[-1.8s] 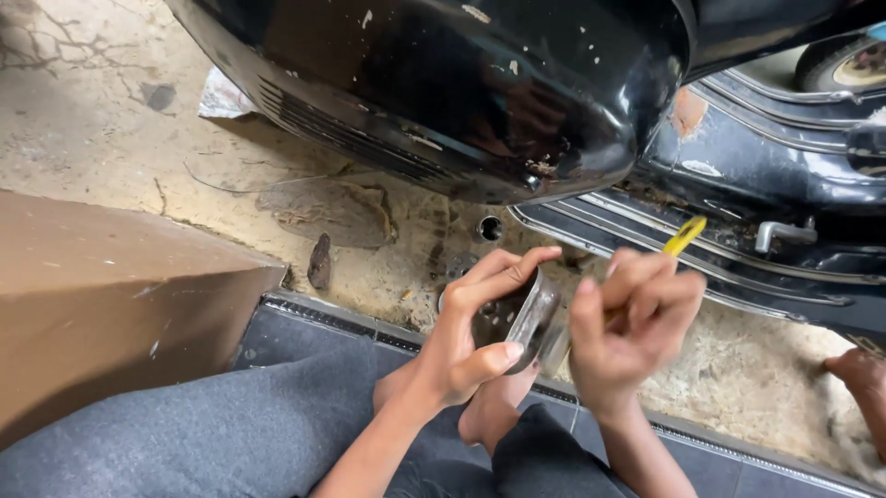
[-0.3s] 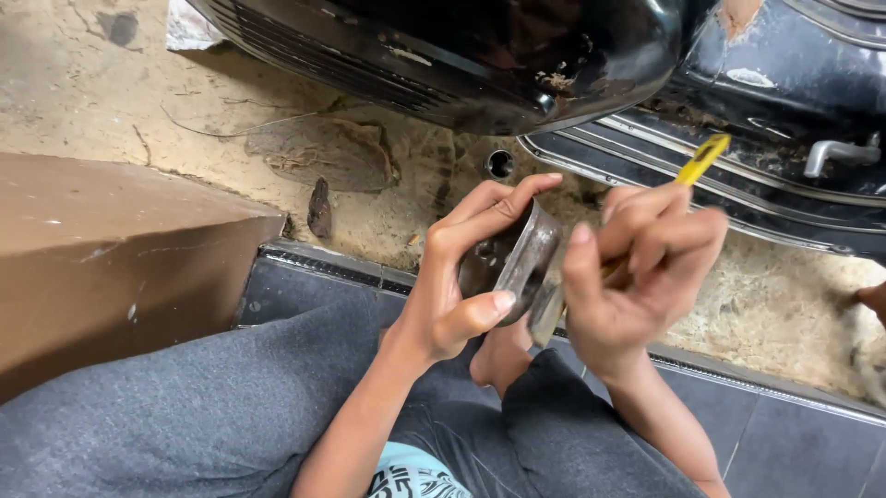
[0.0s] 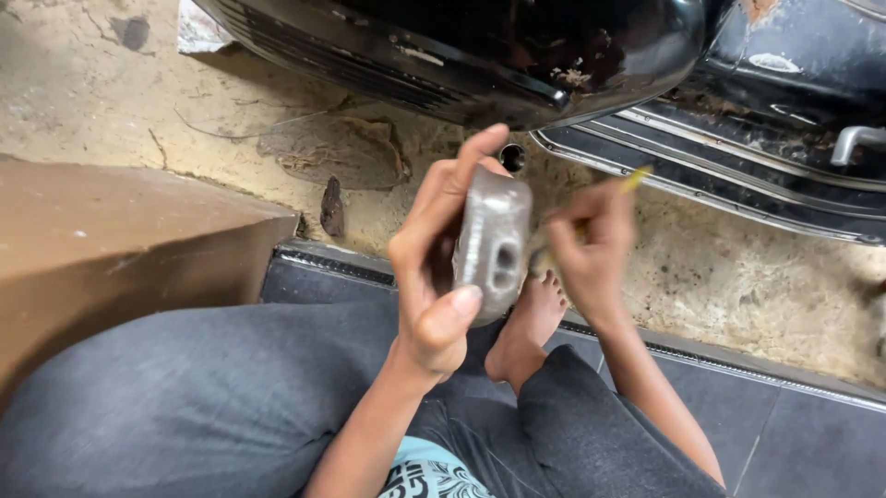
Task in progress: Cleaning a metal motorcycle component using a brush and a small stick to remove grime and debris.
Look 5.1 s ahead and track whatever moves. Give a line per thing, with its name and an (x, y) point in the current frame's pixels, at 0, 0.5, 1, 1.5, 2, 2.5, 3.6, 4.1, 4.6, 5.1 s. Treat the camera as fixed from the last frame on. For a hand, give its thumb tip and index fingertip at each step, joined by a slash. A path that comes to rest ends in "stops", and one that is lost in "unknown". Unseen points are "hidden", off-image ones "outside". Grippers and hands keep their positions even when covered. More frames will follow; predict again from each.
grey metal cover: (490, 246) (397, 247) (402, 331) (378, 313) (380, 193) (470, 193) (447, 181) (467, 205) (490, 215) (479, 201)
yellow-handled brush: (591, 221) (507, 205) (480, 172) (480, 172) (480, 172) hidden hidden hidden hidden hidden
small wooden stick: hidden hidden hidden hidden hidden (576, 218) (503, 237) (534, 262) (595, 250) (581, 256)
left hand: (485, 305)/(504, 143) (391, 318)/(391, 152) (503, 300)/(492, 273) (510, 299)/(508, 285) (353, 232)/(363, 89) (477, 222)/(478, 88) (452, 197)/(473, 110) (472, 243)/(499, 129) (492, 257)/(530, 134) (467, 227)/(520, 132)
right hand: (560, 220)/(574, 208) (493, 259)/(485, 248) (453, 246)/(447, 234) (441, 214)/(448, 206) (510, 215)/(498, 177) (562, 234)/(612, 214) (477, 261)/(506, 275) (518, 273)/(564, 285) (612, 245)/(627, 234) (591, 252)/(590, 232)

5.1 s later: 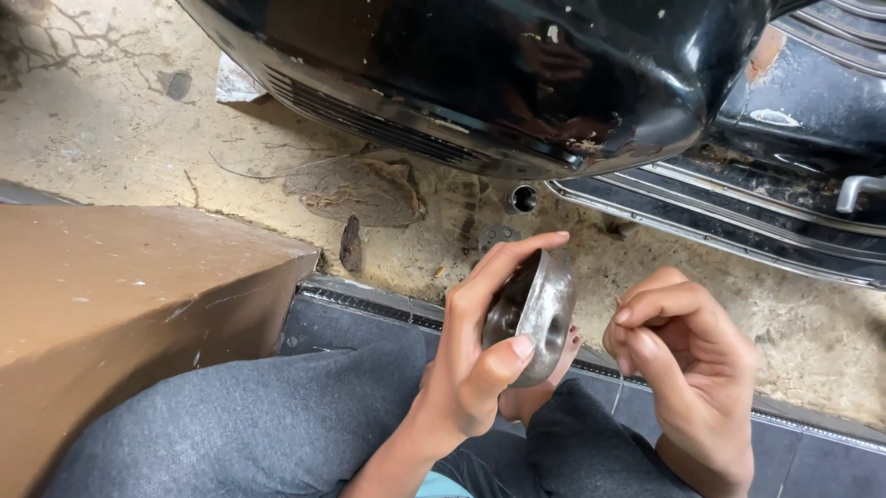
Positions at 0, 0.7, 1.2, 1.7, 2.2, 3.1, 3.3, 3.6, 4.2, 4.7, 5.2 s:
grey metal cover: (533, 313) (562, 319) (565, 324) (541, 327) (538, 327) (542, 332) (536, 332) (529, 326) (522, 328) (529, 329) (521, 330)
small wooden stick: (620, 339) (615, 335) (601, 335) (570, 340) (562, 345) (578, 341) (569, 339) (559, 334) (551, 340) (563, 340) (552, 344)
left hand: (528, 354)/(566, 236) (567, 347)/(587, 253) (583, 388)/(590, 237) (561, 394)/(572, 252) (555, 394)/(568, 267) (564, 398)/(566, 270) (557, 393)/(560, 270) (549, 382)/(548, 272) (540, 380)/(542, 273) (543, 388)/(555, 275) (542, 390)/(549, 276)
right hand: (629, 334)/(628, 318) (629, 354)/(626, 333) (624, 355)/(628, 335) (593, 363)/(597, 342) (576, 375)/(583, 349) (599, 383)/(590, 350) (587, 375)/(589, 349) (572, 357)/(579, 338) (568, 359)/(574, 343) (581, 376)/(584, 347) (579, 370)/(574, 347)

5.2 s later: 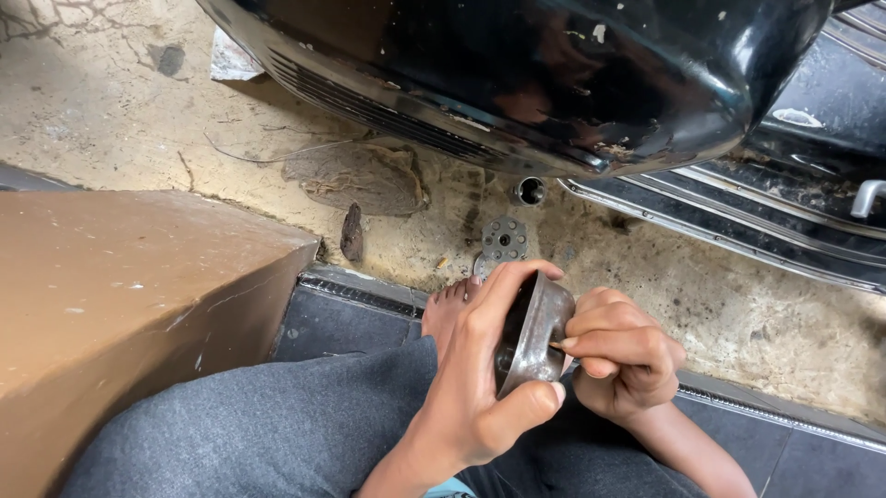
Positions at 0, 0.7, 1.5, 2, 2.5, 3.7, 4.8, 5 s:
grey metal cover: (534, 333) (545, 333) (533, 329) (542, 334) (537, 332) (536, 352) stops
small wooden stick: (559, 344) (567, 346) (556, 334) (573, 338) (564, 340) (552, 383) (571, 377) (566, 377)
left hand: (558, 399)/(563, 276) (561, 397)/(573, 276) (547, 389)/(561, 274) (564, 400)/(570, 280) (554, 396)/(565, 274) (551, 435)/(567, 279) (566, 419)/(565, 267) (567, 421)/(561, 269)
right hand: (588, 372)/(581, 348) (593, 384)/(590, 354) (571, 364)/(577, 342) (591, 379)/(586, 348) (584, 376)/(581, 345) (591, 397)/(574, 385) (616, 380)/(594, 368) (605, 387)/(580, 378)

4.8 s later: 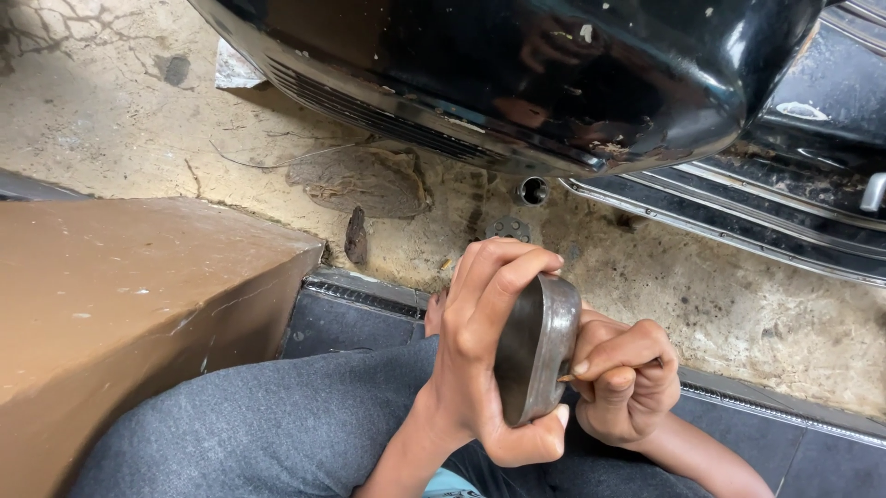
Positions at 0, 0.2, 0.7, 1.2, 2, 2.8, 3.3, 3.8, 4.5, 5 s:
grey metal cover: (537, 349) (534, 347) (534, 345) (538, 347) (539, 341) (540, 338) (541, 339) (541, 329) (536, 325) (539, 319)
small wooden stick: (569, 378) (564, 377) (568, 365) (570, 374) (568, 362) (571, 359) (569, 358) (568, 343) (563, 337) (565, 326)
left hand: (563, 420)/(559, 267) (563, 422)/(555, 269) (561, 413)/(558, 263) (560, 416)/(564, 268) (566, 408)/(561, 261) (567, 406)/(564, 260) (566, 408)/(566, 262) (572, 397)/(563, 256) (566, 394)/(556, 256) (571, 387)/(562, 252)
right hand: (613, 380)/(593, 368) (602, 387)/(579, 378) (610, 384)/(597, 366) (617, 399)/(602, 375) (613, 383)/(597, 360) (612, 385)/(598, 362) (613, 377)/(600, 358) (595, 385)/(579, 354) (598, 362)/(590, 341) (589, 364)/(584, 335)

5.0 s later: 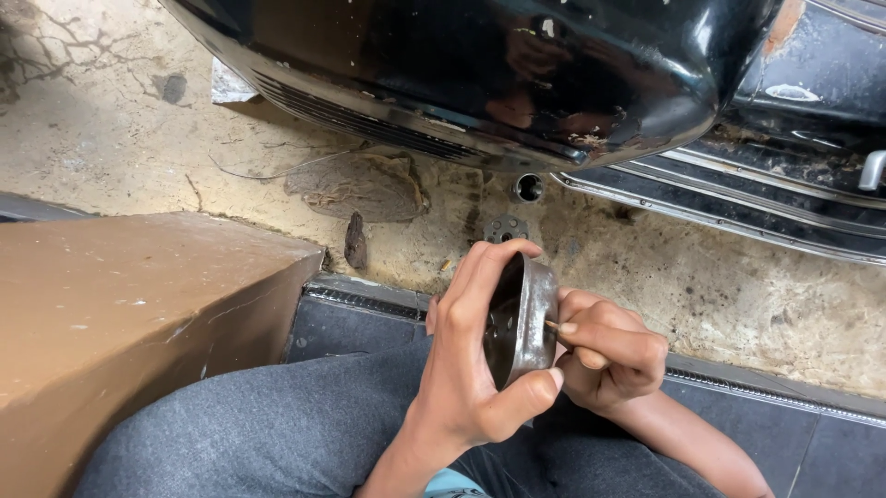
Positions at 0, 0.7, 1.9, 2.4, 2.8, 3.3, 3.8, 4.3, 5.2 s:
small wooden stick: (555, 325) (562, 332) (557, 330) (553, 328) (548, 324) (554, 327) (550, 338) (554, 330) (539, 333)
right hand: (579, 362)/(575, 334) (597, 370)/(582, 339) (587, 360)/(583, 336) (582, 355)/(574, 335) (576, 339)/(568, 325) (592, 343)/(579, 327) (592, 356)/(580, 337) (598, 364)/(586, 336) (577, 347)/(562, 336)

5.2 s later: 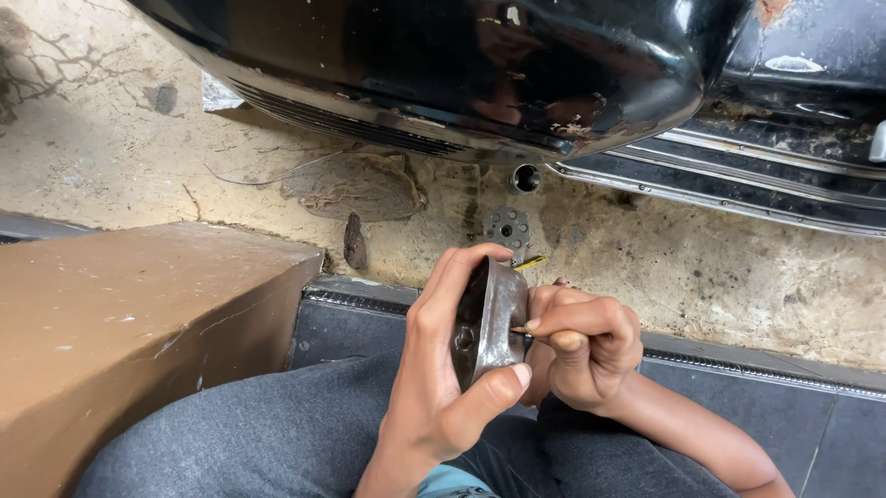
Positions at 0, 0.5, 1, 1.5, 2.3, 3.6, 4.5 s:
grey metal cover: (490, 324) (498, 337) (502, 359) (509, 358) (547, 406) (572, 417) (538, 386)
small wooden stick: (522, 329) (532, 338) (536, 348) (545, 342) (607, 334) (725, 350) (576, 382)
left hand: (523, 382)/(518, 256) (534, 399)/(521, 265) (537, 430)/(525, 287) (547, 423)/(532, 286) (584, 493)/(578, 314) (601, 432)/(616, 341) (580, 454)/(566, 297)
right hand: (559, 341)/(547, 331) (571, 353)/(560, 337) (575, 372)/(566, 345) (588, 361)/(575, 339) (669, 348)/(646, 328) (812, 351)/(753, 345) (589, 382)/(598, 373)

